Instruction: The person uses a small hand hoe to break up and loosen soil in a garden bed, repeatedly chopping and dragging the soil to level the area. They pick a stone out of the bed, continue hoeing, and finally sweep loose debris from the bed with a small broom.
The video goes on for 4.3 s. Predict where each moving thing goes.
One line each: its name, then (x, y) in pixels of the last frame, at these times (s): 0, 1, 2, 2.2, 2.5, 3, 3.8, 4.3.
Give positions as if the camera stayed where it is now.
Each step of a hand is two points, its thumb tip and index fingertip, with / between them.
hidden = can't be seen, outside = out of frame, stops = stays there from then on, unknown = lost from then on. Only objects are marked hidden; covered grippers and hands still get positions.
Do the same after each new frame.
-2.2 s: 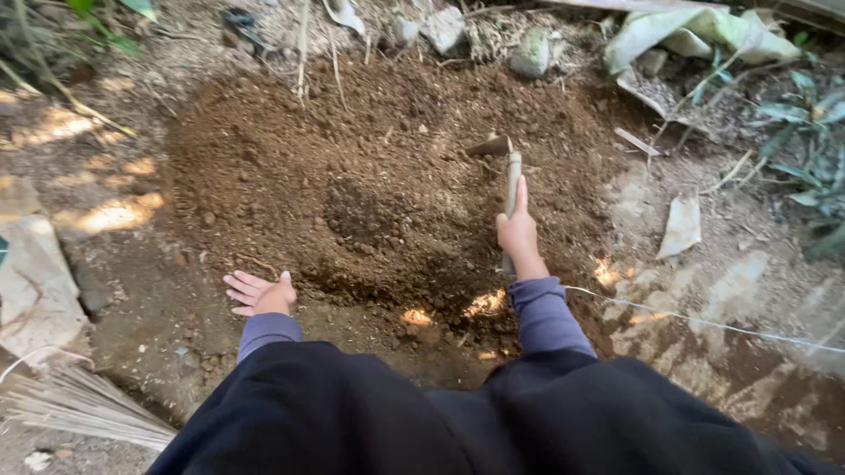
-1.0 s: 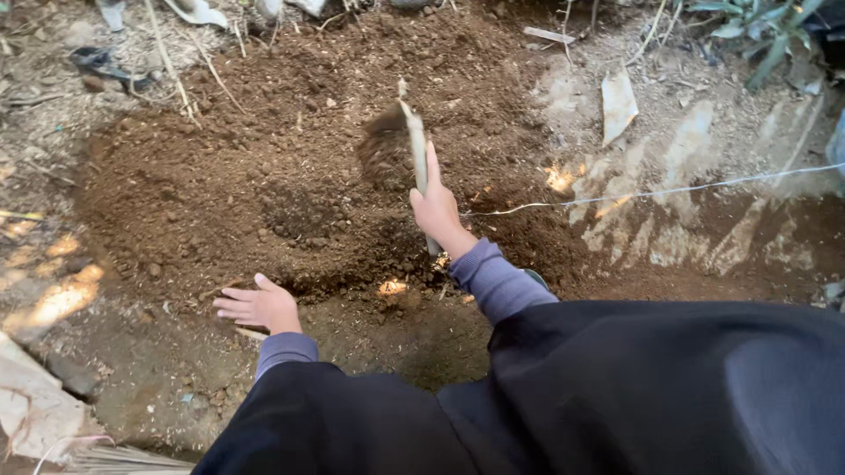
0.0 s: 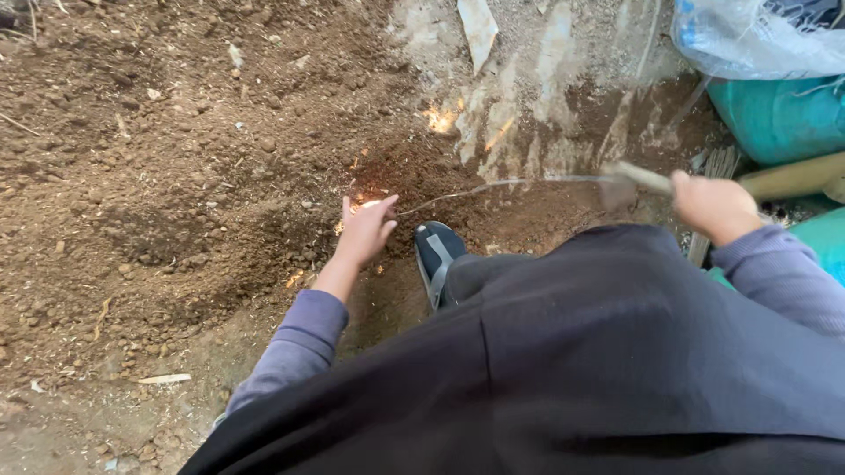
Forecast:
small hand hoe with wooden handle: (656, 183) (485, 142) (492, 119) (553, 180) (527, 193) (518, 198) (471, 129) (515, 200)
thin white wire: (568, 179) (636, 130) stops
left hand: (397, 224)/(398, 198) (365, 236)/(368, 220) (381, 224)/(383, 192) (370, 230)/(370, 200) (383, 242)/(381, 211) (372, 245)/(363, 216) (411, 264)/(414, 232) (382, 211)/(387, 180)
right hand: (679, 196)/(684, 191) (503, 161)/(505, 148) (504, 148)/(511, 134) (563, 198)/(566, 187) (544, 210)/(546, 197) (528, 225)/(532, 212) (481, 159)/(488, 154) (529, 220)/(533, 208)

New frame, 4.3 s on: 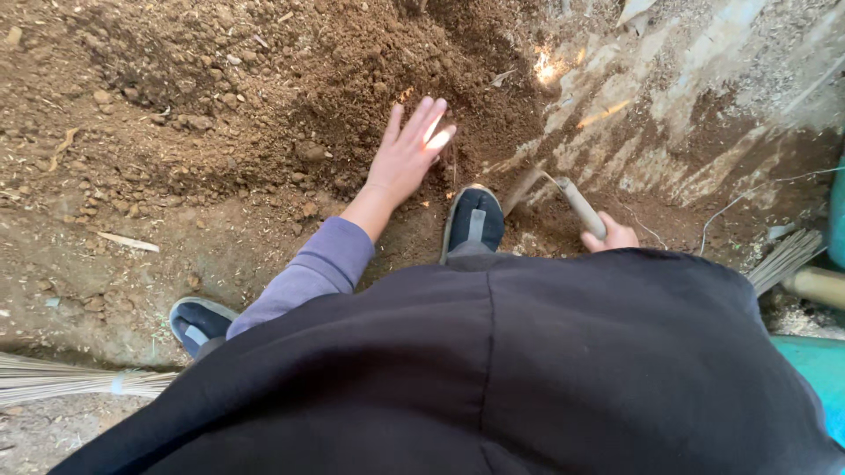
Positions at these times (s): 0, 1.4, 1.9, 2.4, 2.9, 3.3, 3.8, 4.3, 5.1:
small hand hoe with wooden handle: (577, 202) (665, 106) (574, 179) (548, 164) (525, 162) (405, 133) (408, 24) (361, 1) outside
left hand: (430, 157)/(453, 124) (316, 297)/(344, 234) (223, 320)/(230, 256) (240, 261)/(249, 207) (233, 258)/(232, 210) (263, 259)/(266, 213) (257, 243)/(253, 199) (263, 246)/(260, 205) (125, 187)/(77, 135)
right hand: (582, 231)/(591, 219) (695, 168)/(743, 138) (611, 195)/(613, 172) (574, 182)/(577, 158) (557, 178)/(561, 152) (428, 172)/(440, 155) (400, 87)/(409, 80) (366, 58)/(384, 47) outside

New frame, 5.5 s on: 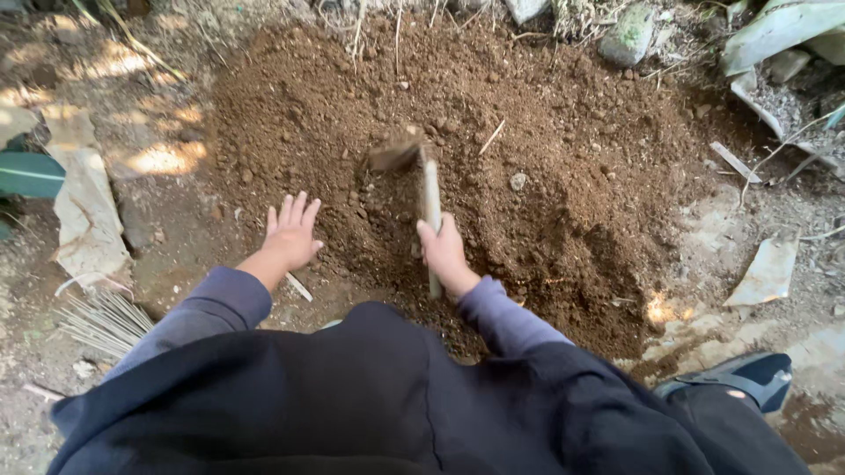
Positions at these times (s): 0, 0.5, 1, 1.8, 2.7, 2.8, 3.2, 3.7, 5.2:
small hand hoe with wooden handle: (430, 202) (486, 126) (629, 278) (627, 238) (631, 261) (664, 280) (580, 266) (562, 314) hidden
left hand: (321, 243)/(317, 198) (346, 241)/(340, 196) (342, 251)/(335, 206) (331, 262)/(326, 217) (338, 272)/(338, 231) (334, 272)/(334, 232) (342, 277)/(343, 236) (357, 282)/(365, 237) (517, 198)/(511, 213)
right hand: (417, 219)/(428, 218) (463, 136)/(479, 134) (606, 260)/(620, 271) (615, 225)/(617, 233) (621, 250)/(615, 251) (656, 264)/(649, 269) (568, 258)/(560, 262) (549, 295)/(542, 298) outside

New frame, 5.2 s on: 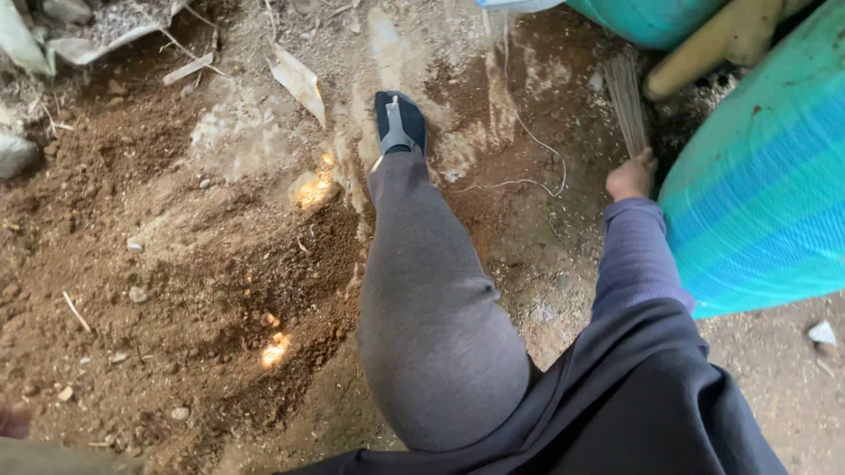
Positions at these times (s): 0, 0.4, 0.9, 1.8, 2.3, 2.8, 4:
small hand hoe with wooden handle: hidden outside outside outside (45, 473) (50, 470) (86, 468)
small stick broom with green tie: (631, 125) (612, 126) (620, 124) (324, 176) (298, 297) (271, 335) (181, 294)
left hand: outside/(21, 379) outside outside/(9, 352) outside/(60, 468) (75, 472)/(96, 457) (78, 464)/(96, 451) (102, 464)/(124, 448)
right hand: (623, 158)/(659, 131) (628, 153)/(653, 133) (614, 165)/(636, 144) (336, 201)/(335, 165) (293, 304)/(294, 259) (260, 330)/(260, 282) (193, 298)/(170, 255)

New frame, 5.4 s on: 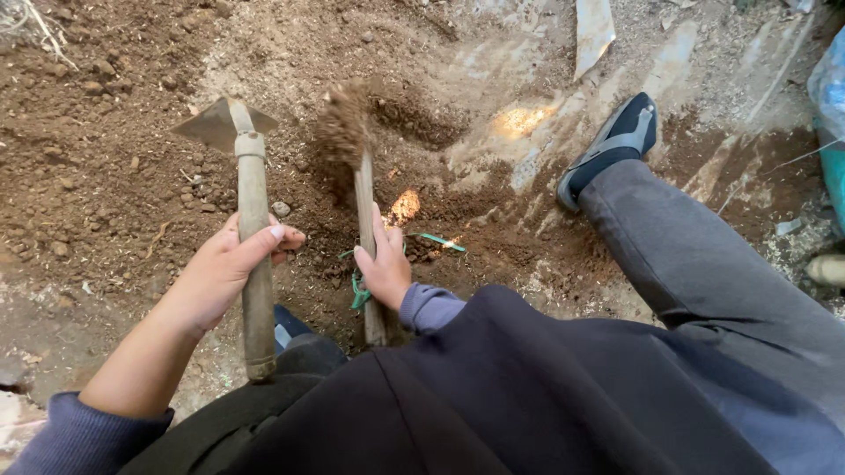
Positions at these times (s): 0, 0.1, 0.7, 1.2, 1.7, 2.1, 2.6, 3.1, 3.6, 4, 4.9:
small hand hoe with wooden handle: (252, 214) (250, 213) (258, 207) (260, 204) (259, 210) (259, 212) (253, 208) (187, 207) (203, 212) (203, 221) (214, 236)
small stick broom with green tie: (366, 224) (364, 215) (463, 244) (491, 243) (518, 241) (441, 249) (377, 214) (420, 224) (309, 94) (366, 11) (410, 34)
left hand: (276, 229)/(280, 226) (275, 226)/(279, 223) (281, 223)/(283, 219) (283, 224)/(288, 221) (283, 230)/(290, 228) (281, 230)/(287, 226) (274, 217)/(284, 214) (215, 215)/(227, 212) (223, 211)/(236, 210) (221, 218)/(231, 215) (232, 230)/(239, 230)
right hand: (360, 252)/(380, 204) (370, 250)/(384, 201) (461, 286)/(472, 240) (482, 293)/(486, 246) (496, 287)/(503, 240) (456, 301)/(452, 255) (409, 256)/(384, 212) (443, 222)/(418, 218) (330, 98)/(310, 82) (379, 62)/(386, 22) (391, 68)/(417, 30)

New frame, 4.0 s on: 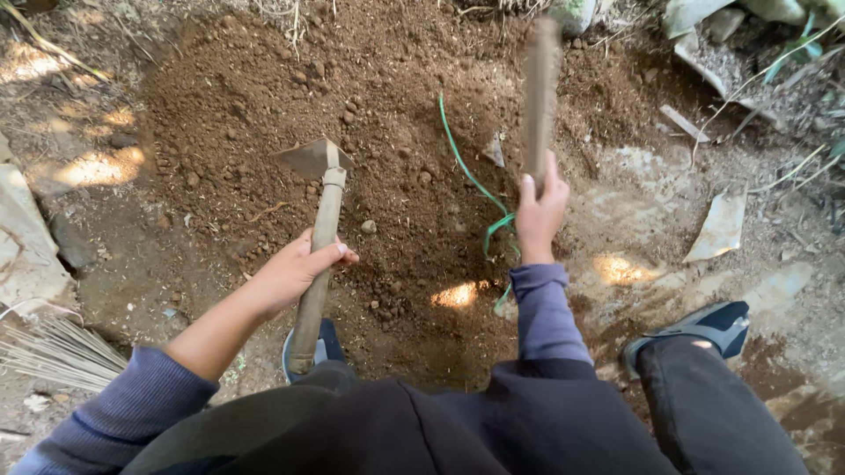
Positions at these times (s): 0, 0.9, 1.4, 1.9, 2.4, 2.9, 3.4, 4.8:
small hand hoe with wooden handle: (323, 240) (320, 253) (322, 255) (335, 255) (335, 256) (343, 266) (337, 263) (292, 239)
small stick broom with green tie: (537, 139) (560, 170) (490, 154) (554, 153) (555, 219) (528, 252) (601, 195) (355, 166)
left hand: (341, 246)/(345, 244) (339, 257)/(340, 256) (340, 260)/(340, 262) (351, 263)/(351, 264) (352, 262)/(353, 264) (360, 270)/(360, 269) (355, 267)/(357, 269) (312, 237)/(309, 233)
right hand: (525, 180)/(548, 154) (529, 186)/(567, 170) (482, 194)/(502, 181) (538, 172)/(568, 143) (538, 240)/(569, 220) (506, 268)/(539, 248) (580, 201)/(616, 183) (356, 201)/(368, 160)

